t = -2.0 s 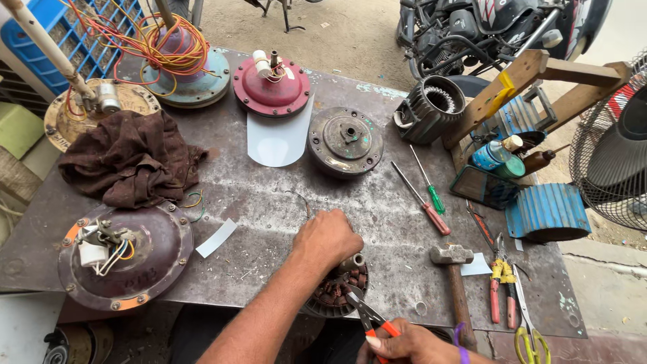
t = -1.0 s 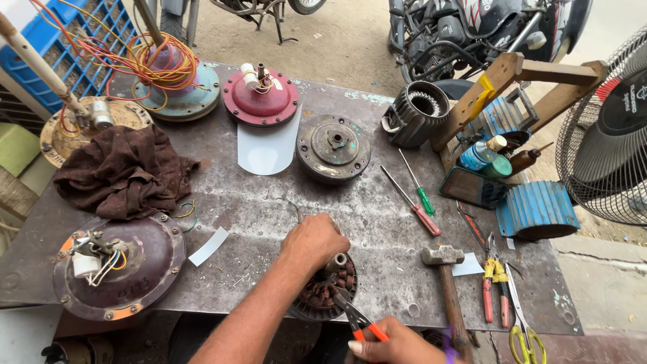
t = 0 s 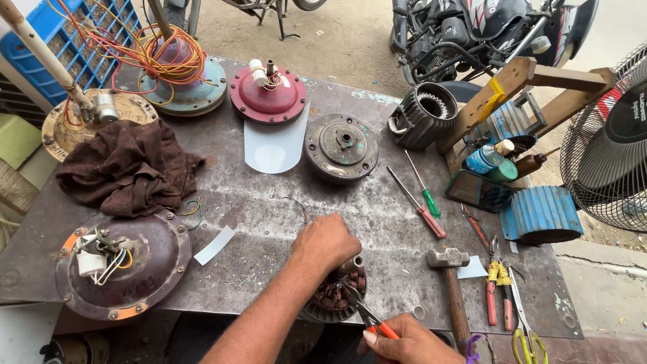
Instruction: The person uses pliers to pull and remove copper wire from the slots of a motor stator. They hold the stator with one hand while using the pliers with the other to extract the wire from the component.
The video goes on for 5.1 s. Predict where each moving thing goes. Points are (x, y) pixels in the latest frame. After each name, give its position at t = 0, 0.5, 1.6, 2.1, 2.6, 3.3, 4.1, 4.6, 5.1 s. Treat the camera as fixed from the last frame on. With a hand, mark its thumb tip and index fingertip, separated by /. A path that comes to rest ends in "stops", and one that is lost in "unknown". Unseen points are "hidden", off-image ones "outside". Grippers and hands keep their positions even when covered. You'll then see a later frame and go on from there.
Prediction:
orange-handled cutting pliers: (371, 321) (370, 323) (365, 324) (378, 320) (374, 315) (377, 308) (380, 312) (380, 311) (374, 304)
round motor stator with copper windings: (334, 288) (333, 287) (333, 282) (337, 276) stops
left hand: (342, 247)/(338, 246) (344, 247)/(337, 244) (364, 240)/(350, 238) (366, 242)/(356, 236) (363, 241)/(357, 235) stops
right hand: (366, 334)/(377, 356) (368, 349)/(383, 357) outside/(364, 340) outside/(383, 353) (371, 338)/(384, 357) (382, 319)/(381, 345) (385, 331)/(388, 352) (388, 332)/(393, 349) (373, 320)/(373, 340)

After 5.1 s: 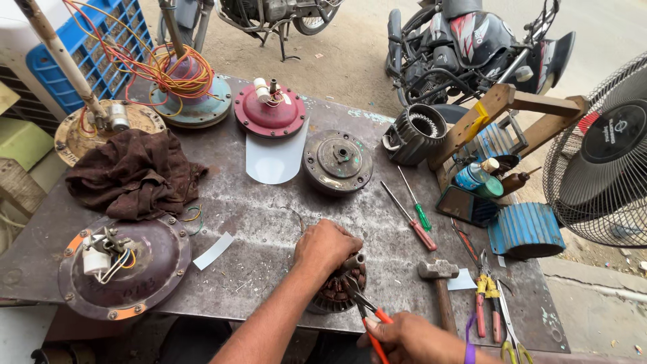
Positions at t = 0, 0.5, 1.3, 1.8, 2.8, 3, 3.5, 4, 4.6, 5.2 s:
left hand: (358, 246)/(350, 244) (359, 245)/(351, 243) (358, 248)/(351, 247) (359, 247)/(352, 246) (364, 236)/(341, 237) (355, 231)/(341, 234) (356, 236)/(346, 238) stops
right hand: (366, 326)/(366, 347) (363, 324)/(374, 336) (373, 325)/(382, 353) (364, 332)/(385, 354) (362, 347)/outside (373, 335)/(387, 361) (359, 332)/(364, 356) (363, 329)/(356, 344) (352, 337)/(354, 343) (363, 324)/(364, 344)

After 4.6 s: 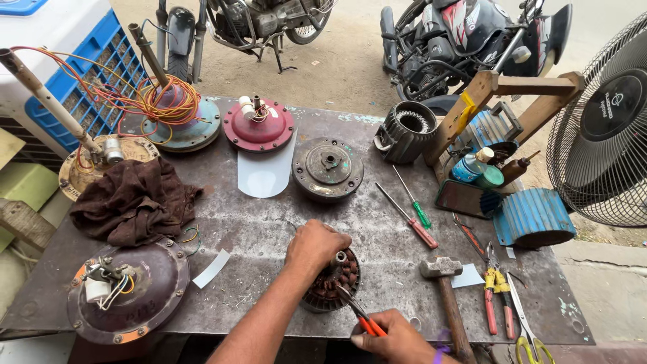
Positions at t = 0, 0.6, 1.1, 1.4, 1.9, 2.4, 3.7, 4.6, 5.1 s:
orange-handled cutting pliers: (361, 313) (365, 311) (362, 311) (362, 310) (358, 317) (375, 329) (355, 310) (351, 312) (346, 315)
left hand: (346, 242)/(337, 242) (346, 241)/(338, 242) (348, 238)/(337, 240) (350, 239)/(337, 241) (346, 243)/(337, 245) (365, 253)/(351, 246) (324, 239)/(312, 240) (323, 242)/(317, 248) (324, 240)/(315, 243)
right hand: (355, 342)/(359, 347) (364, 328)/(367, 348) (356, 327)/(352, 343) (360, 326)/(357, 345) (356, 334)/(369, 338) (385, 359)/(371, 332) (367, 341)/(369, 350) (358, 330)/(353, 351) (333, 340)/(341, 354)

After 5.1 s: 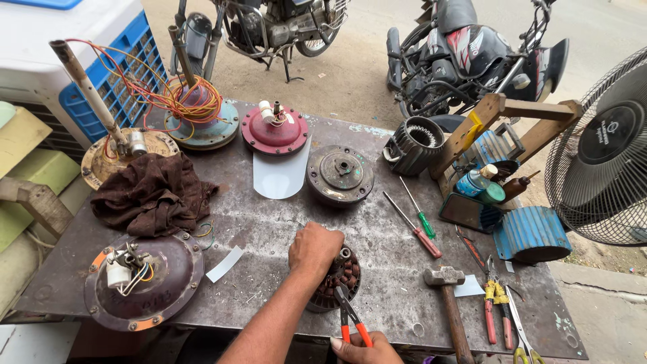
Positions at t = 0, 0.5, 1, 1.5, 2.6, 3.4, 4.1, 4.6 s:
orange-handled cutting pliers: (349, 316) (351, 313) (355, 312) (358, 306) (350, 308) (353, 304) (352, 311) (352, 321)
left hand: (333, 241)/(324, 243) (330, 240)/(323, 245) (331, 241)/(322, 244) (331, 240)/(323, 245) (331, 241)/(321, 244) (330, 237)/(320, 241) (333, 234)/(320, 236) (346, 233)/(325, 240)
right hand: (336, 340)/(343, 354) (347, 325)/(342, 347) (363, 325)/(352, 342) (362, 313)/(352, 347) (349, 325)/(361, 338) (353, 315)/(347, 346) (349, 333)/(354, 329) outside/(348, 344)

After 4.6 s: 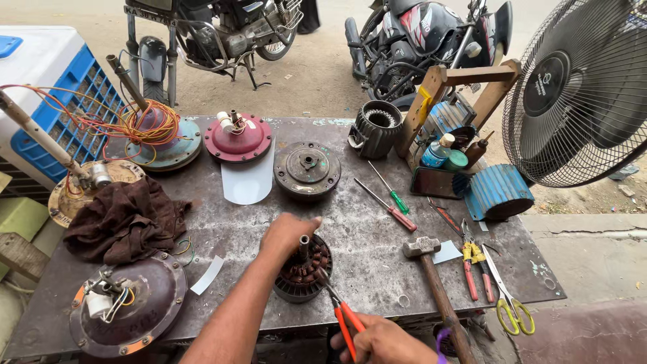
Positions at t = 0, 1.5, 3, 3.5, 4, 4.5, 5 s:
orange-handled cutting pliers: (339, 303) (339, 289) (334, 291) stops
left hand: (319, 221)/(302, 231) (301, 225)/(292, 229) stops
right hand: (365, 353)/(339, 325) (333, 300)/(349, 325) (336, 307)/(339, 323) (340, 309)/(339, 327) (333, 296)/(340, 322) (328, 293)/(335, 319) (329, 307)/(332, 310)

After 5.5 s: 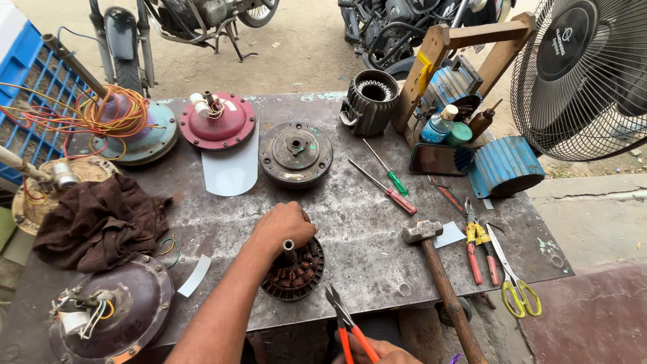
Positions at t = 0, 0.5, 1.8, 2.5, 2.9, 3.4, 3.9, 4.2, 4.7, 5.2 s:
orange-handled cutting pliers: (345, 322) (329, 303) (324, 294) (324, 298) (324, 292) (324, 293) (323, 292) (322, 296) (323, 305) (324, 297)
left hand: (309, 229)/(305, 227) (297, 217)/(284, 234) (284, 228)/(280, 229) (286, 227)/(283, 234) (286, 224)/(284, 232) (284, 226)/(283, 234) (285, 225)/(279, 229) (284, 224)/(278, 229) (281, 224)/(274, 229) (285, 226)/(281, 235)
right hand: (363, 361)/(341, 340) (349, 348)/(330, 329) (333, 311)/(318, 324) (327, 316)/(318, 328) (325, 301)/(316, 329) (325, 312)/(314, 321) (329, 304)/(317, 319) (330, 313)/(308, 326) (321, 329)/(327, 323) (325, 311)/(315, 326)

